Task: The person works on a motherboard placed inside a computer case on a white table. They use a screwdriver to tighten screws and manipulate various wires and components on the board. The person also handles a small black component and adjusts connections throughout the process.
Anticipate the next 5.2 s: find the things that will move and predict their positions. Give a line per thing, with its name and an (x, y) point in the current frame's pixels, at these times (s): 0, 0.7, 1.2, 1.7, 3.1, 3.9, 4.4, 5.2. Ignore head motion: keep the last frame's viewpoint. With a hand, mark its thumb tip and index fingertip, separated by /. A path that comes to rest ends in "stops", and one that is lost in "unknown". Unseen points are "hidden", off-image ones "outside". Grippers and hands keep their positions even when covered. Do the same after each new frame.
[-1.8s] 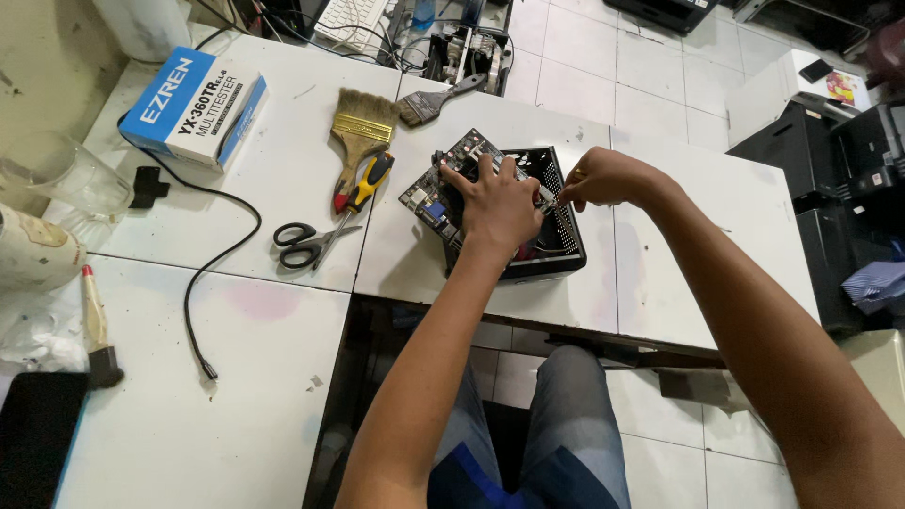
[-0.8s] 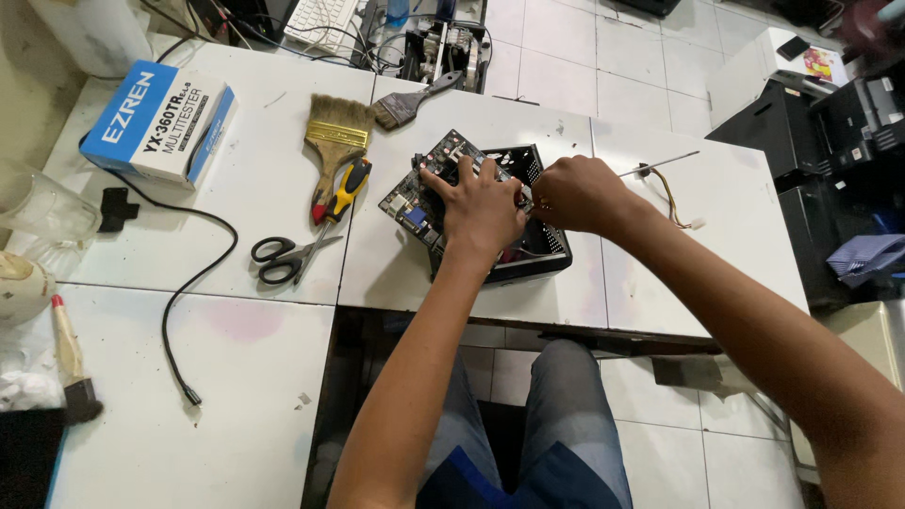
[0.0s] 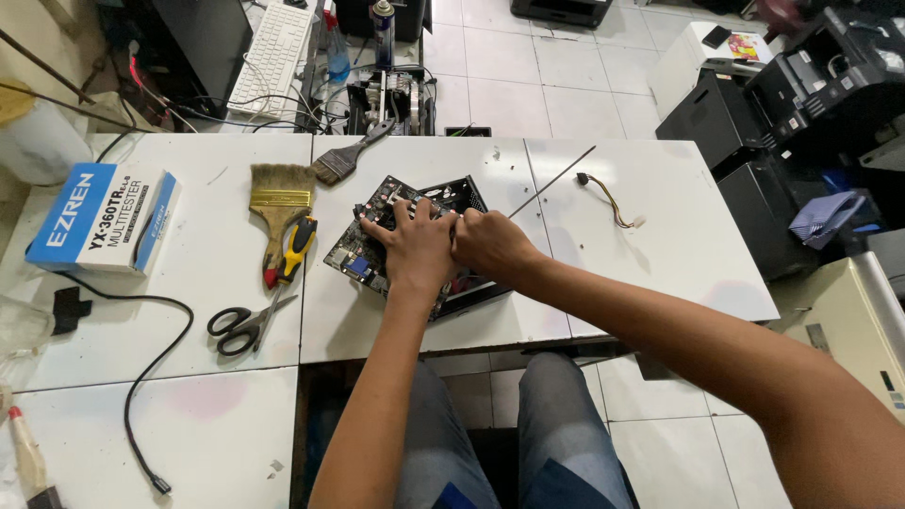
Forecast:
long screwdriver with yellow and black handle: (518, 209) (522, 203) (533, 198) (532, 195) (568, 211) (547, 203) (521, 200) (514, 218)
left hand: (449, 244)/(453, 234) (463, 233)/(458, 238) (466, 261)/(461, 238) (469, 265)/(460, 235) (474, 261)/(465, 242) (469, 262)/(463, 239) (462, 262)/(463, 249) (456, 266)/(458, 250)
right hand: (473, 245)/(477, 244) (477, 239)/(480, 240) (480, 229)/(481, 235) (483, 231)/(484, 237) (494, 238)/(497, 229) (491, 233)/(489, 236) (492, 245)/(489, 248) (477, 259)/(484, 254)

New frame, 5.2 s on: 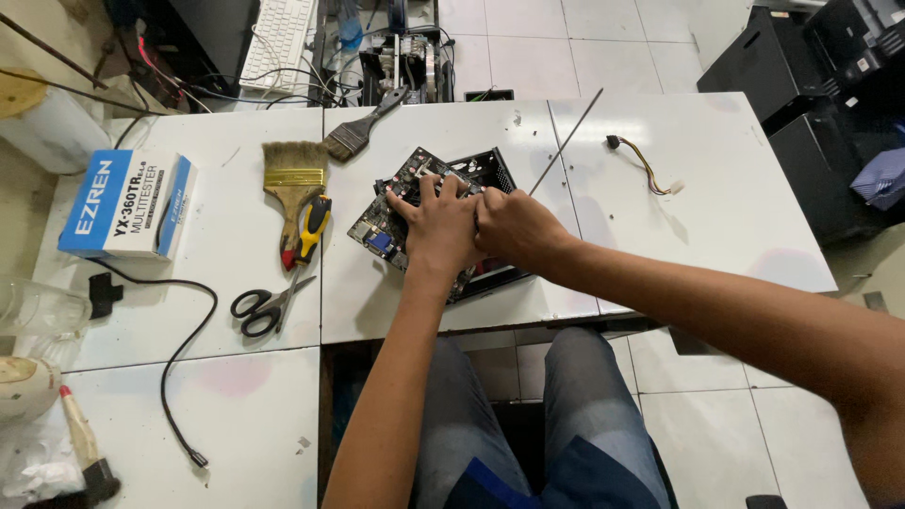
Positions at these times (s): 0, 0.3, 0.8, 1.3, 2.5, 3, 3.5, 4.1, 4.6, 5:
long screwdriver with yellow and black handle: (536, 187) (547, 194) (554, 181) (553, 193) stops
left hand: (474, 240)/(477, 224) (476, 234)/(480, 215) (482, 227)/(485, 214) (479, 234)/(479, 218) (484, 238)/(482, 217) (478, 237)/(482, 219) (474, 230)/(481, 220) stops

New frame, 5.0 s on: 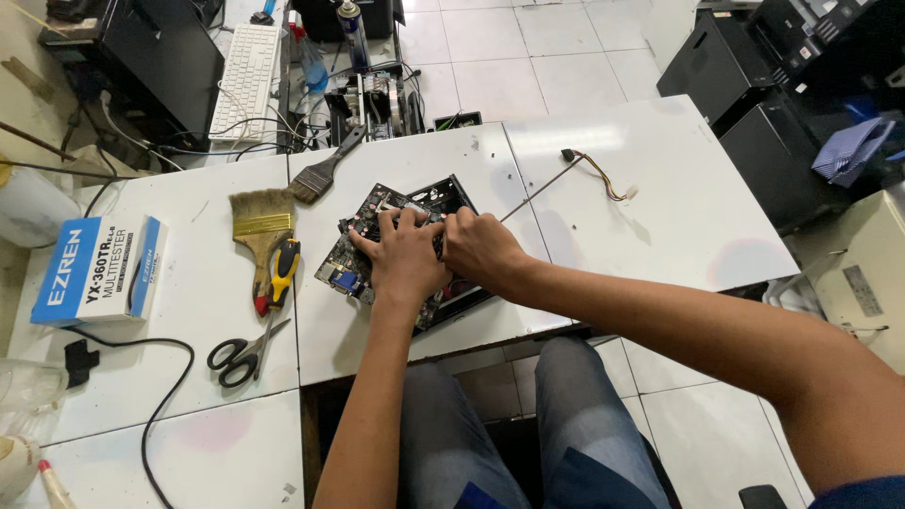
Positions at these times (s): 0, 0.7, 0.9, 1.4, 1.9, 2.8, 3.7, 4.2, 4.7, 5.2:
long screwdriver with yellow and black handle: (509, 213) (508, 214) (506, 215) (499, 206) (513, 200) (526, 208) (524, 196) (511, 204) (497, 203) (507, 209)
right hand: (458, 251)/(470, 244) (457, 252)/(467, 249) (458, 252)/(469, 248) (457, 248)/(461, 243) (460, 251)/(464, 238) (509, 222)/(511, 214) (465, 241)/(468, 242) (466, 249)/(469, 248) stops

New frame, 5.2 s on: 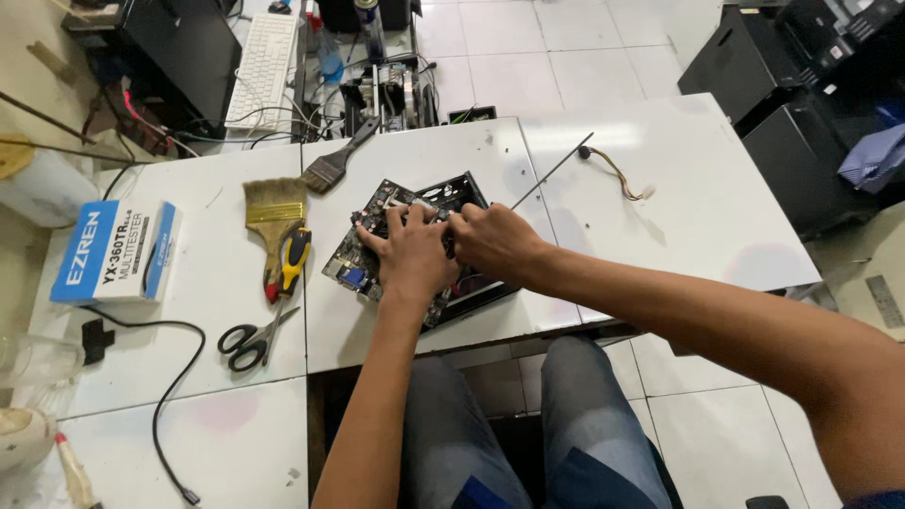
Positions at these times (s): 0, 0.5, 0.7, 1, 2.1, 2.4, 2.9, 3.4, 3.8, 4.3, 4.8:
long screwdriver with yellow and black handle: (519, 202) (523, 201) (528, 201) (530, 201) (531, 189) (521, 192) (513, 202) (524, 202) (524, 213) (521, 219) (542, 223)

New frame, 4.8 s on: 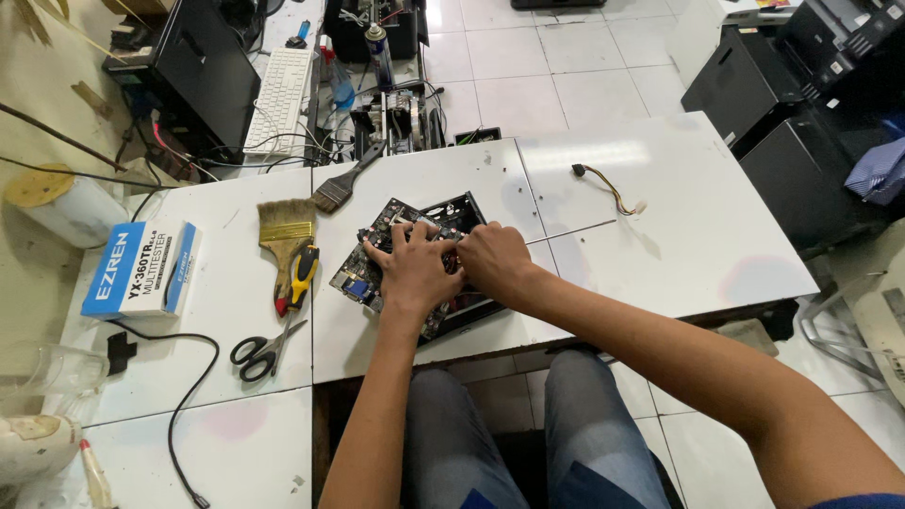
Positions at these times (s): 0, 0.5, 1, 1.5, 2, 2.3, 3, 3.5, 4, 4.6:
long screwdriver with yellow and black handle: (537, 240) (539, 239) (546, 240) (543, 241) (548, 242) (548, 242) (550, 243) (552, 245) (550, 273) (551, 272)

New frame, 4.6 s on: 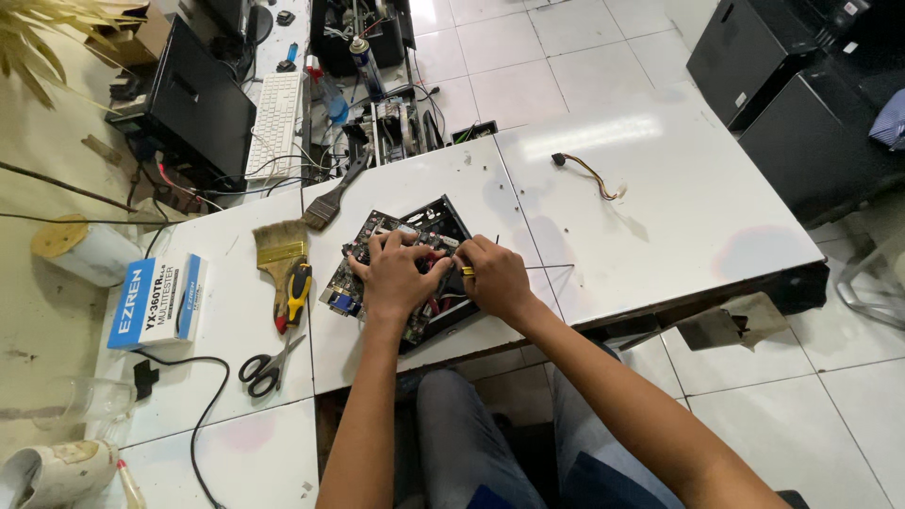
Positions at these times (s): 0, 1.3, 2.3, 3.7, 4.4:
long screwdriver with yellow and black handle: (530, 267) (471, 274) (472, 274) (467, 261) (467, 262)

